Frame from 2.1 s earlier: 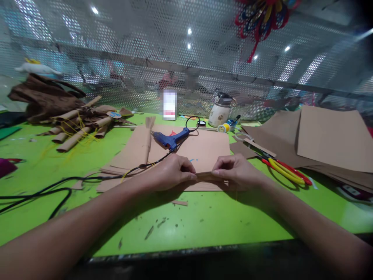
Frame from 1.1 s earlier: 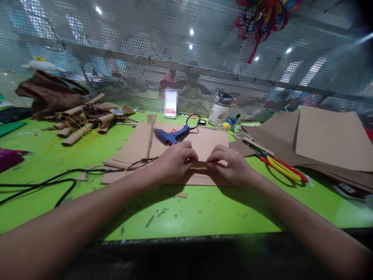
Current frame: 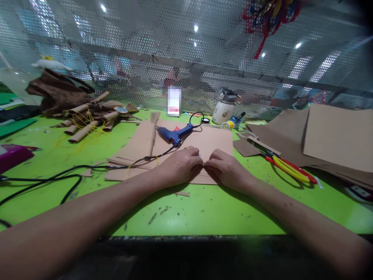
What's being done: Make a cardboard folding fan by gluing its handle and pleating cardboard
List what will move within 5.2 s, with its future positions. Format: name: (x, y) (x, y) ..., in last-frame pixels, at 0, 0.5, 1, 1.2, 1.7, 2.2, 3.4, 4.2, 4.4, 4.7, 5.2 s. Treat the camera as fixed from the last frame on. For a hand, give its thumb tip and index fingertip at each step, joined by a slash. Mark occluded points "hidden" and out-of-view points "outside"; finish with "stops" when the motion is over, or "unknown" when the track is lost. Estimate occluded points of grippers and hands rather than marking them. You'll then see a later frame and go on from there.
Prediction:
left hand: (201, 165)/(200, 168) (201, 165)/(200, 167) (197, 165)/(196, 167) (195, 164)/(196, 167) (195, 165)/(200, 167) (195, 170)/(199, 169) (197, 169)/(193, 170) (196, 166)/(195, 172) (193, 165)/(195, 172) (193, 165)/(198, 170) (193, 164)/(192, 168)

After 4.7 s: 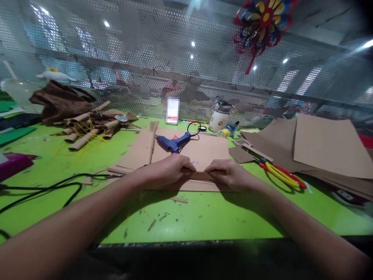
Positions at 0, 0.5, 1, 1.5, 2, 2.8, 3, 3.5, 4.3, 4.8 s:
pleated brown cardboard strip: (200, 176) (199, 175) (200, 175) (200, 178) (203, 177) (202, 183) (202, 184) (201, 182) (200, 180) (202, 179)
left hand: (191, 172)/(197, 177) (191, 170)/(190, 175) (194, 172)/(193, 177) (191, 177)/(186, 182) (200, 176)/(198, 179) (205, 183)/(194, 187) (205, 185)/(193, 188) (199, 180)/(191, 186) (199, 178)/(199, 180) (201, 179)/(200, 183)
right hand: (211, 173)/(204, 175) (209, 177)/(204, 175) (207, 175)/(206, 177) (209, 177)/(209, 181) (210, 175)/(209, 180) (205, 185)/(206, 189) (205, 184)/(207, 191) (209, 180)/(211, 185) (204, 179)/(202, 182) (204, 180)/(203, 184)

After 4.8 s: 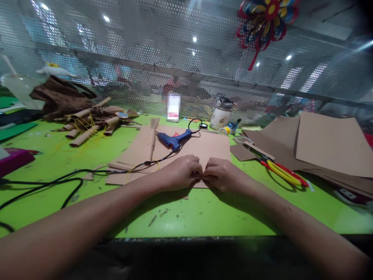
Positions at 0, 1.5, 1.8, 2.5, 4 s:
left hand: (201, 176)/(201, 180) (191, 182)/(188, 184) (187, 181)/(188, 183) (202, 178)/(198, 179) (190, 174)/(191, 179)
right hand: (205, 178)/(203, 181) (214, 183)/(212, 186) (216, 182)/(217, 188) (204, 178)/(207, 180) (211, 177)/(211, 179)

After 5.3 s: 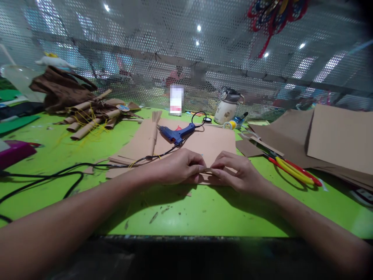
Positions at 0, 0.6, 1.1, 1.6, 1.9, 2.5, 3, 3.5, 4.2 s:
pleated brown cardboard strip: (207, 172) (208, 167) (210, 165) (208, 164) (207, 164) (209, 165) (211, 166) (210, 165) (206, 166)
left hand: (206, 170)/(204, 177) (202, 171)/(200, 168) (201, 163)/(199, 167) (199, 165)/(198, 164) (201, 168)/(200, 164) (199, 170)/(200, 168) (209, 167)/(205, 172) (206, 167)/(202, 167) (207, 164)/(199, 169)
right hand: (216, 170)/(213, 171) (218, 168)/(212, 167) (221, 165)/(215, 167) (219, 168)/(214, 165) (219, 170)/(214, 165) (220, 165)/(215, 162) (221, 163)/(217, 161) (220, 166)/(216, 155) (216, 169)/(211, 160)

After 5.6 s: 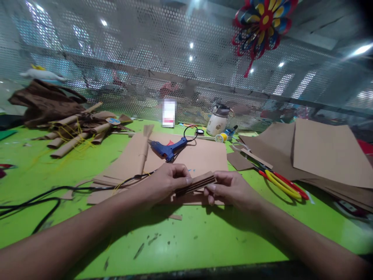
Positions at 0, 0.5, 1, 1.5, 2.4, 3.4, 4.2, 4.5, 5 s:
pleated brown cardboard strip: (196, 184) (199, 184) (201, 182) (200, 183) (198, 188) (199, 194) (204, 185) (203, 186) (198, 185)
left hand: (195, 181)/(189, 185) (199, 183)/(193, 186) (196, 187)/(195, 185) (191, 184)/(193, 186) (195, 186)/(197, 187) (195, 191)/(195, 195) (201, 192)/(203, 189) (200, 190)/(208, 190) (203, 197)/(209, 181)
right hand: (208, 189)/(204, 189) (209, 188)/(206, 177) (213, 184)/(208, 184) (210, 184)/(208, 186) (205, 188)/(203, 191) (206, 194)/(206, 201) (207, 187)/(206, 182) (216, 177)/(208, 180) (208, 187)/(208, 187)

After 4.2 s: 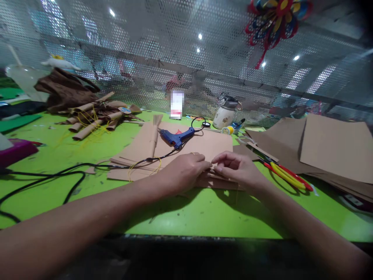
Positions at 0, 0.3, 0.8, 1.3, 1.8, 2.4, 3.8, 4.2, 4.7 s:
pleated brown cardboard strip: (210, 169) (209, 168) (205, 168) (206, 170) (206, 173) (205, 174) (207, 175) stops
left hand: (207, 175)/(209, 173) (206, 173)/(213, 173) (209, 178)/(215, 166) (204, 170)/(204, 170) (203, 171)/(205, 172) (205, 172)/(204, 176) (208, 178)/(202, 180) (208, 178)/(200, 181) (206, 177)/(199, 181)
right hand: (213, 169)/(212, 166) (222, 160)/(215, 163) (214, 170)/(213, 171) (209, 171)/(210, 173) (208, 173)/(208, 175) (208, 173)/(206, 176) (210, 178)/(209, 181) (212, 180)/(208, 181) (215, 182)/(211, 183)

